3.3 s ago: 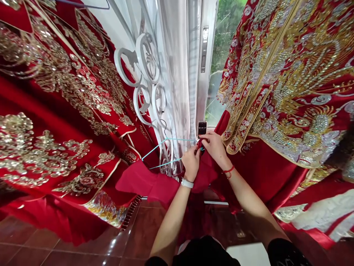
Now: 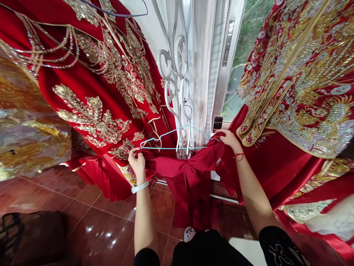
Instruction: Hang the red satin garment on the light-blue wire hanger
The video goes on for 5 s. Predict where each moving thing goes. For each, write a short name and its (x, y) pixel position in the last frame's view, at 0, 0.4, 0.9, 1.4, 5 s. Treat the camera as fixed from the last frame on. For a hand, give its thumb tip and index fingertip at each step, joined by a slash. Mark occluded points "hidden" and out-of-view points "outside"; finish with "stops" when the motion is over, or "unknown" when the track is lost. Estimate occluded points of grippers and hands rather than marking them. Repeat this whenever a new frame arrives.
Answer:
red satin garment: (189, 177) (188, 189) (192, 192) (192, 194) (185, 193)
left hand: (141, 154)/(143, 147) (149, 171)/(150, 166) (160, 169)/(162, 165) (170, 177)/(169, 175) (157, 165)/(156, 164)
right hand: (221, 138)/(214, 133) (217, 145)/(213, 146) (217, 159)/(216, 160) (212, 158)/(212, 160) unknown

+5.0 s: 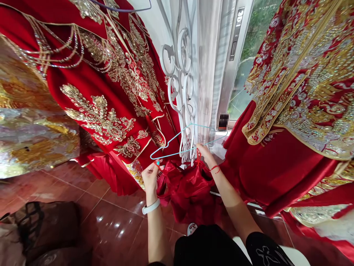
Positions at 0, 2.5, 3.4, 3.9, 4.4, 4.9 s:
red satin garment: (188, 191) (192, 187) (195, 188) (188, 190) (206, 185) (200, 185)
light-blue wire hanger: (185, 142) (200, 138) (201, 138) (197, 138) (200, 141) (196, 139)
left hand: (160, 163)/(160, 161) (175, 144)/(177, 145) (174, 144)/(174, 146) (171, 145)/(172, 147) stops

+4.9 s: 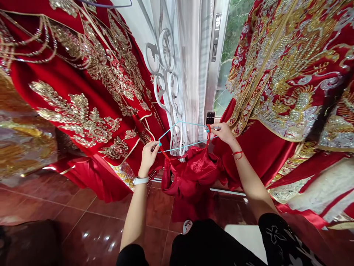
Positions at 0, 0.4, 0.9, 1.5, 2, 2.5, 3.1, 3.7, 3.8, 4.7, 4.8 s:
red satin garment: (191, 179) (188, 176) (186, 181) (186, 178) (185, 179) (183, 178) (185, 177) (187, 176) (188, 177) (196, 177) (196, 177)
left hand: (160, 144)/(161, 144) (165, 168)/(163, 160) (154, 192)/(161, 187) (145, 166)/(147, 163) (146, 164)/(134, 163) (144, 146)/(136, 136) (156, 148)/(152, 142) (160, 139)/(162, 141) (159, 141)/(161, 143) (163, 142)/(159, 149) (163, 142)/(159, 149)
right hand: (207, 130)/(207, 130) (206, 134)/(205, 132) (204, 131)/(207, 132) (203, 132)/(205, 134) (204, 133)/(206, 134) (206, 133)/(207, 135) (204, 133)/(206, 135) (209, 164)/(209, 163) (215, 162)/(214, 163) (225, 127)/(225, 127) (224, 127)/(224, 127)

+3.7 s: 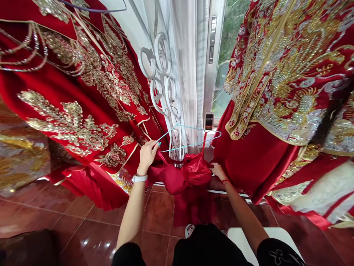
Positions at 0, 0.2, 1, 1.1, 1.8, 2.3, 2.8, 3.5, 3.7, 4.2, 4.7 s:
red satin garment: (188, 181) (189, 181) (197, 182) (197, 183) (193, 182) (190, 180) (188, 177) (186, 183) stops
left hand: (159, 144)/(161, 146) (159, 145)/(160, 147) (162, 147)/(158, 154) (163, 147)/(158, 155) (163, 147)/(163, 154) (161, 146)/(162, 150) (145, 160)/(141, 153) (138, 165)/(139, 166) (136, 158)/(137, 161) (147, 147)/(150, 147) (151, 149)/(153, 146)
right hand: (210, 167)/(210, 166) (216, 165)/(216, 166) (225, 129)/(225, 130) (224, 130)/(224, 130) (212, 131)/(204, 127) (206, 134)/(205, 131) (206, 136)/(204, 128) (179, 158)/(169, 152) (178, 158)/(169, 153) (177, 158)/(167, 154) (160, 165)/(155, 158)

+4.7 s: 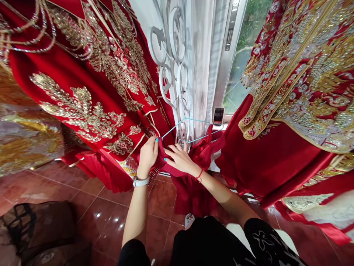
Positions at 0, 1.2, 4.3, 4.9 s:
red satin garment: (191, 177) (199, 169) (187, 167) (189, 169)
left hand: (157, 141)/(160, 139) (215, 131)/(214, 124) unknown
right hand: (166, 158)/(161, 150) (229, 131)/(227, 133) (215, 129)/(211, 126) (230, 134)/(225, 130)

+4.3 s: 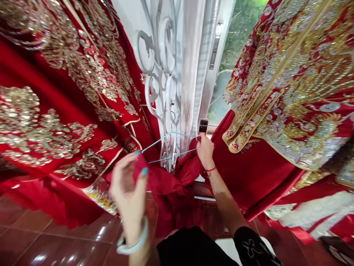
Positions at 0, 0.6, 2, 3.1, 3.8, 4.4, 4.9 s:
red satin garment: (173, 186) (176, 189) (178, 198) (179, 205) (179, 206) (184, 204) (184, 205)
light-blue wire hanger: (170, 146) (170, 150) (166, 153) stops
right hand: (201, 143)/(197, 139) (216, 147)/(211, 143) (204, 161)/(202, 156) (199, 164)/(193, 164) (201, 163)/(195, 162) (206, 166)/(201, 164) (212, 175)/(209, 170)

